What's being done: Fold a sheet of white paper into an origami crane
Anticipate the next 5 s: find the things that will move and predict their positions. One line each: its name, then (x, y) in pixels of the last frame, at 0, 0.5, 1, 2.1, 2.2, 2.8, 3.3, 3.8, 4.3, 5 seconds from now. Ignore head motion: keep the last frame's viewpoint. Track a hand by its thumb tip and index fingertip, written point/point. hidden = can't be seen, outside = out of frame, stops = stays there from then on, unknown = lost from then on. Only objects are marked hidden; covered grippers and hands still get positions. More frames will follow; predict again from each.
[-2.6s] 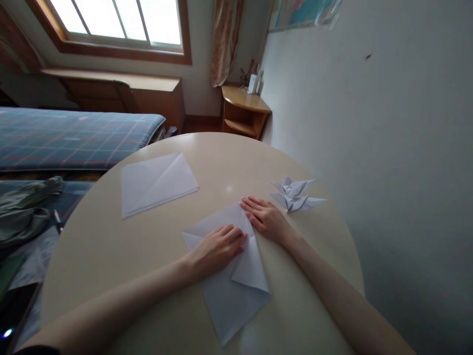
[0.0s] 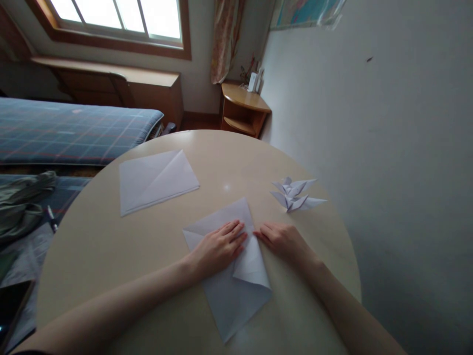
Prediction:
creased white paper sheet: (229, 260) (230, 260) (230, 262) (229, 261) (229, 260) (230, 259) (229, 258) (222, 254) (214, 249) (212, 216)
right hand: (255, 233)/(263, 238) (253, 218)/(258, 223) (248, 200)/(253, 205) (256, 231)/(260, 235) (258, 231)/(260, 235) (251, 212)/(255, 216) (250, 197)/(253, 202) (260, 195)/(255, 201) (255, 207)/(241, 213) (244, 214)/(250, 228)

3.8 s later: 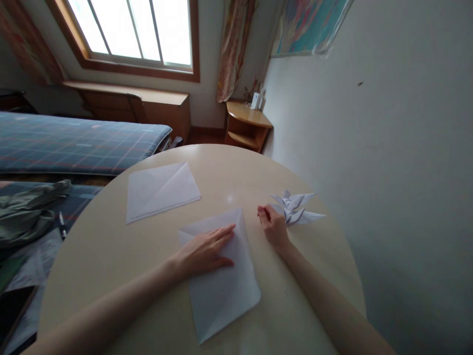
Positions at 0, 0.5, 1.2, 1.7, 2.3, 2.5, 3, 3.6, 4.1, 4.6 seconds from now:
creased white paper sheet: (220, 266) (212, 260) (211, 226) (226, 224) (225, 222) (227, 223) (229, 219) (223, 229) (221, 229) (218, 227)
left hand: (233, 264)/(237, 235) (225, 258)/(247, 257) (223, 257)/(230, 245) (213, 242)/(222, 227) (217, 262)/(217, 234) (217, 265)/(218, 248) (201, 248)/(208, 245) (221, 272)/(224, 267) (219, 272)/(235, 252) (219, 262)/(230, 239)
right hand: (259, 207)/(255, 213) (254, 219)/(240, 225) (243, 226)/(249, 240) (236, 244)/(233, 250) (238, 280)/(225, 231) (234, 278)/(226, 233) (256, 284)/(231, 246) (244, 218)/(246, 222) (245, 218)/(242, 209) (239, 228)/(230, 216)

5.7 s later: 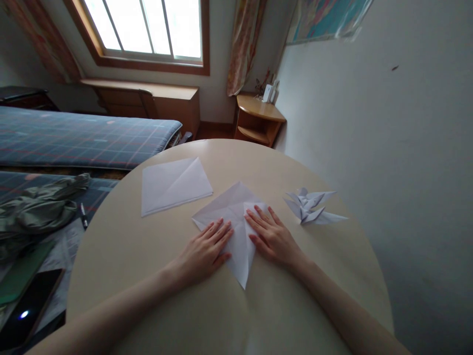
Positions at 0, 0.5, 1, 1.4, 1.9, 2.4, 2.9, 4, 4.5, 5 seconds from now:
right hand: (250, 235)/(242, 217) (252, 233)/(243, 217) (252, 233)/(243, 218) (248, 234)/(242, 217) (249, 234)/(242, 216) (249, 234)/(241, 217) (249, 235)/(242, 217) (259, 232)/(248, 219) (247, 258)/(258, 269) (248, 272)/(258, 290)

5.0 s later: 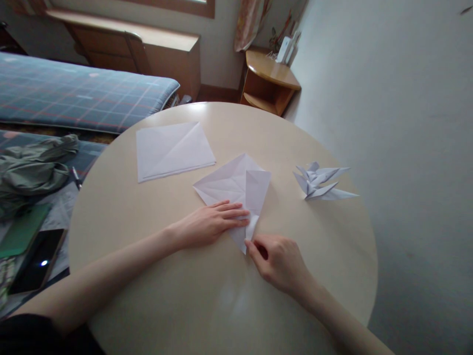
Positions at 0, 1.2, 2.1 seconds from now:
left hand: (227, 227)/(249, 225) (228, 226)/(252, 225) (250, 195)/(251, 190)
right hand: (248, 240)/(256, 256) (251, 259)/(255, 272) (263, 251)/(247, 241)

